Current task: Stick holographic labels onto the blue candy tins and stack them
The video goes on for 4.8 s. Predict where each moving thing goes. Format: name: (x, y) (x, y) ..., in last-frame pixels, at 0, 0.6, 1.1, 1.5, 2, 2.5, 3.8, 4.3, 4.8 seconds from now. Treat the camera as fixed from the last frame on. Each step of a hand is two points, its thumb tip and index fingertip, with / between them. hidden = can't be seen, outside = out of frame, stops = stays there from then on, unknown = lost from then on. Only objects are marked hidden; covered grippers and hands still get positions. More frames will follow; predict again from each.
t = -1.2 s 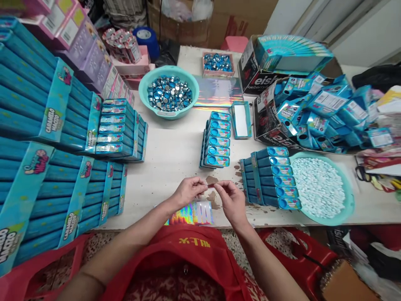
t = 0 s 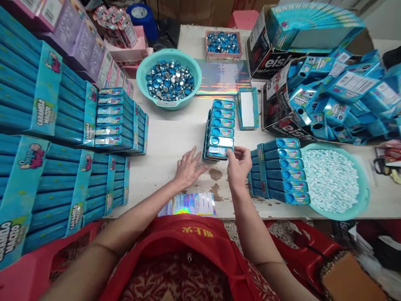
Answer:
holographic label strip: hidden hidden hidden (209, 185) (218, 138) stops
holographic label strip: hidden hidden hidden hidden hidden hidden (188, 204) (204, 181) (217, 130)
left hand: (206, 168)/(201, 157) (191, 195)/(192, 199) (190, 195)/(191, 198) (206, 186)/(205, 191) (208, 138)/(210, 136) (206, 139)/(206, 135) (185, 193)/(188, 197) (202, 182)/(200, 185) (209, 128)/(210, 125)
right hand: (231, 149)/(237, 148) (197, 202)/(193, 194) (198, 199)/(198, 201) (214, 182)/(216, 186) (224, 138)/(226, 141) (226, 138)/(236, 135) (196, 197)/(196, 199) (212, 178)/(213, 182) (226, 128)/(226, 130)

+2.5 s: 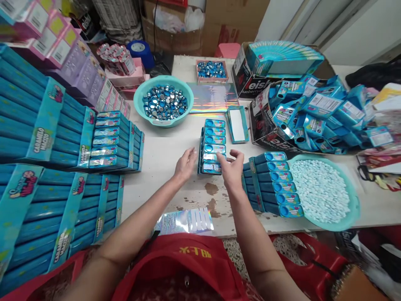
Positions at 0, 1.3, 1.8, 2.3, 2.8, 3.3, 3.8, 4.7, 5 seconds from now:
holographic label strip: hidden (185, 222) (199, 198) (210, 147) stops
left hand: (200, 155)/(200, 151) (182, 210)/(184, 214) (197, 199)/(196, 202) (203, 145)/(204, 142) (207, 154)/(203, 143) (178, 216)/(180, 219) (178, 213)/(180, 217) (200, 140)/(203, 136) (202, 141)/(203, 138)
right hand: (219, 153)/(228, 150) (193, 214)/(193, 216) (207, 194)/(209, 198) (218, 144)/(219, 146) (217, 144)/(226, 142) (187, 215)/(183, 210) (185, 220)/(186, 221) (215, 136)/(217, 137) (217, 136)/(225, 133)

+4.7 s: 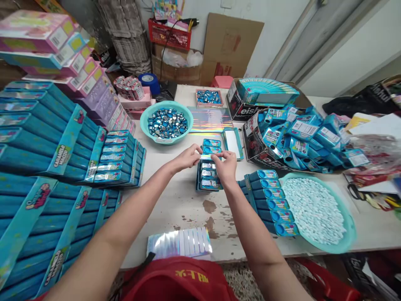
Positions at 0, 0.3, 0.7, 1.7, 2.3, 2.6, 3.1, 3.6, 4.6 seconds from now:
holographic label strip: hidden hidden hidden (178, 239) (202, 177) (208, 149) stops
left hand: (200, 159)/(202, 155) (201, 160)/(202, 157) (194, 176)/(194, 174) (171, 234)/(173, 239) (196, 176)/(196, 177) (201, 149)/(202, 146) (206, 153)/(203, 148) (166, 238)/(169, 239) (189, 188)/(187, 195)
right hand: (213, 156)/(214, 157) (215, 156)/(222, 152) (227, 161)/(233, 156) (180, 237)/(182, 241) (209, 173)/(211, 176) (214, 148)/(215, 151) (216, 148)/(225, 144) (176, 235)/(174, 230) (199, 183)/(202, 187)

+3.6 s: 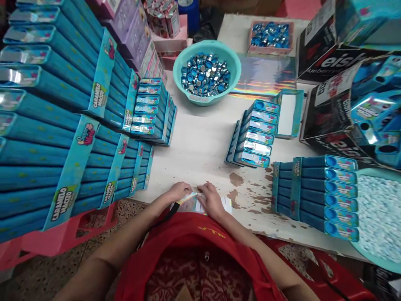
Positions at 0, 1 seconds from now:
left hand: (190, 193)/(191, 195) (227, 156)/(222, 163)
right hand: (199, 195)/(197, 189) (242, 153)/(243, 157)

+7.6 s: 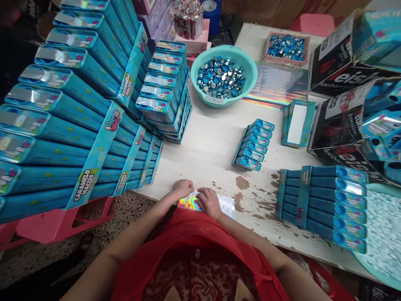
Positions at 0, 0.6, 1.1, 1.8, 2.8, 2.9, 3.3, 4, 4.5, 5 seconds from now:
holographic label sheet: (204, 204) (204, 204) (204, 204) (204, 204) (218, 207) (225, 210) (234, 209) stops
holographic label strip: hidden (222, 182) (247, 160) stops
holographic label strip: hidden hidden hidden hidden hidden hidden hidden (216, 195) (235, 187) (251, 154)
left hand: (191, 189)/(192, 191) (218, 182)/(218, 181) (240, 157)/(241, 155) (245, 162)/(240, 152) (204, 194)/(204, 195) (210, 196)/(211, 197) (211, 193)/(213, 195) (212, 193)/(213, 194) (226, 181)/(228, 180) (245, 152)/(247, 151)
right hand: (196, 199)/(196, 196) (224, 180)/(225, 182) (256, 161)/(255, 163) (254, 158)/(260, 162) (232, 209)/(232, 203) (240, 212)/(237, 205) (216, 200)/(216, 191) (218, 196)/(217, 197) (242, 186)/(241, 187) (259, 156)/(257, 156)

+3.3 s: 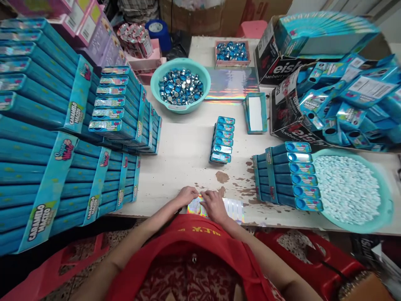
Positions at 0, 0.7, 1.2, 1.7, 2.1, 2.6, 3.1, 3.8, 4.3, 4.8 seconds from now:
holographic label strip: hidden (200, 196) (208, 184) (218, 150) (221, 147) stops
holographic label strip: hidden hidden hidden hidden hidden hidden hidden (195, 197) (211, 181) (220, 140)
left hand: (196, 195)/(198, 197) (197, 195)/(199, 196) (203, 180)/(206, 179) (213, 149)/(214, 148) (212, 145)/(216, 142) (219, 148)/(215, 142) (191, 197)/(193, 196) (190, 194)/(194, 194) (206, 175)/(209, 171) (213, 137)/(216, 135)
right hand: (201, 201)/(200, 193) (202, 197)/(201, 198) (214, 181)/(215, 182) (225, 150)/(224, 151) (225, 146)/(225, 147) (227, 144)/(230, 146) (197, 200)/(197, 193) (197, 198)/(196, 199) (216, 178)/(219, 182) (226, 139)/(227, 141)

